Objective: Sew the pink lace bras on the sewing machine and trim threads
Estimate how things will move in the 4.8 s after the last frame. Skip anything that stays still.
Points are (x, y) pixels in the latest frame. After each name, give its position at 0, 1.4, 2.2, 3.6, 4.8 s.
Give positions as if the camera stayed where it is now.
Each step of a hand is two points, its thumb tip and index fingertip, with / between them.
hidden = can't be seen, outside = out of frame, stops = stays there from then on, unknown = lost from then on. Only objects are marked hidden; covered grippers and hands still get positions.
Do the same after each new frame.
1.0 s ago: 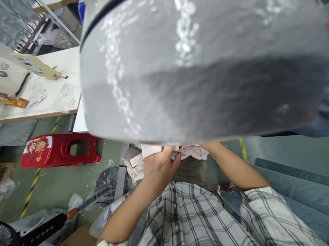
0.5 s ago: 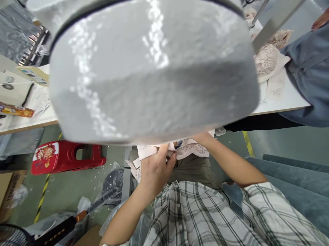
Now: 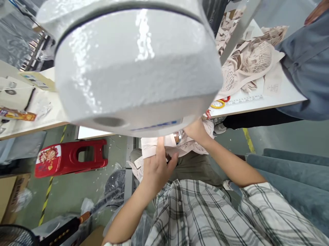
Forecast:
pink lace bra: (172, 146) (175, 161) (184, 152) (165, 163) (160, 161)
red and yellow scissors: (218, 103) (218, 103) (209, 99) (182, 173) (181, 168)
left hand: (174, 151)/(163, 132) (174, 160)/(177, 170) (172, 157)/(171, 168) (162, 160)/(163, 169) (156, 156)/(157, 166)
right hand: (174, 114)/(176, 104) (177, 158)/(174, 154) (215, 101)/(214, 95) (185, 176)/(181, 165) (182, 171)/(178, 162)

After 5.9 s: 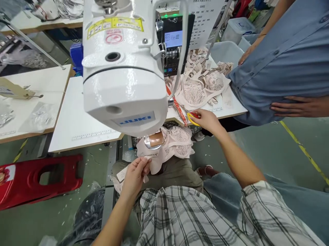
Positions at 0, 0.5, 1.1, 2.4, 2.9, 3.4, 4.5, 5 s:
pink lace bra: (162, 154) (156, 159) (156, 164) (151, 149) (152, 149) (154, 149) (153, 146) (161, 152)
red and yellow scissors: (192, 117) hidden hidden hidden hidden hidden (180, 109) (180, 109)
left hand: (148, 156)/(149, 165) (151, 162)/(154, 169) (151, 179)/(161, 159) (155, 153)/(153, 139) (154, 152)/(154, 139) (153, 155)/(148, 140) (160, 156)/(149, 138) (177, 174)/(167, 155)
right hand: (190, 118)/(191, 116) (173, 139)/(170, 133) (163, 153)/(164, 156) unknown

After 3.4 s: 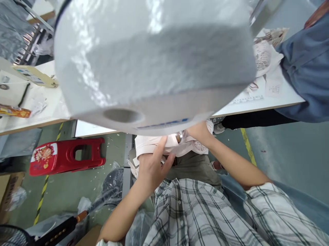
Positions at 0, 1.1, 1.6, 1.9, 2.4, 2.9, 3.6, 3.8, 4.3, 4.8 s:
pink lace bra: (172, 146) (172, 144) (181, 150) (187, 159) (186, 160) (194, 157) (198, 156) (195, 155) (194, 166) (179, 174)
left hand: (171, 152)/(166, 135) (180, 156)/(170, 136) (198, 177)/(190, 157) (207, 186)/(199, 165) (206, 189)/(198, 161) (187, 173)/(187, 167) (188, 168)/(186, 162) (191, 171)/(178, 153) (180, 166)/(174, 157) (154, 176)/(159, 174)

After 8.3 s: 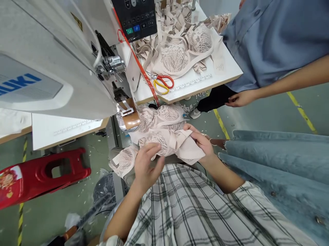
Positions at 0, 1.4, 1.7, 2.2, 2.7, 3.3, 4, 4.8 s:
pink lace bra: (167, 143) (163, 143) (162, 143) (165, 140) (160, 140) (139, 145) (139, 145) (160, 141)
left hand: (162, 155)/(162, 147) (168, 146)/(168, 147) (169, 146)/(166, 149) (148, 141)/(147, 136) (138, 142)/(142, 131) (159, 153)/(160, 132) (156, 151)/(159, 130) (156, 156)/(150, 146)
right hand: (187, 134)/(185, 131) (171, 138)/(173, 137) (171, 137)/(173, 137) (188, 128)/(188, 127) (189, 125)/(191, 121) (149, 135)/(149, 133) (151, 132)/(150, 130) (172, 143)/(179, 138)

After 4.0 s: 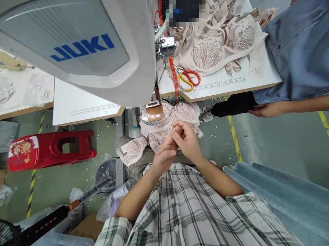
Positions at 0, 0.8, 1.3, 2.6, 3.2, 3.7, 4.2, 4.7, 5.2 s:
pink lace bra: (162, 140) (174, 139) (180, 147) (179, 137) stops
red and yellow scissors: (188, 78) (188, 78) (188, 78) (188, 78) (188, 78) (188, 78) (188, 78) (188, 78) (182, 74)
pink lace bra: (224, 45) (224, 45) (224, 45) (224, 45) (231, 84) (244, 147) (182, 155) (183, 156) (184, 141)
left hand: (176, 150)/(182, 128) (165, 153)/(161, 142) (137, 157)/(143, 153) (119, 156)/(122, 159) (115, 151)/(117, 149) (177, 151)/(176, 124) (148, 155)/(156, 147) (160, 140)/(155, 149) (178, 132)/(182, 130)
right hand: (174, 129)/(172, 127) (186, 143)/(194, 140) (222, 132)/(221, 135) (184, 104)/(183, 99) unknown

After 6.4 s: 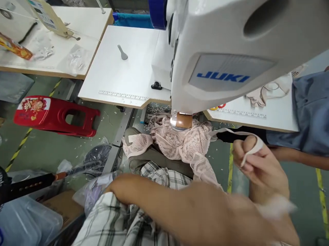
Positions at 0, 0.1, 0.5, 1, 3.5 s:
pink lace bra: (198, 152) (198, 152) (198, 157) (191, 153) (190, 143)
right hand: (245, 153)/(247, 149) (237, 160)/(238, 154) (248, 147)/(238, 146) (211, 130)/(198, 138) unknown

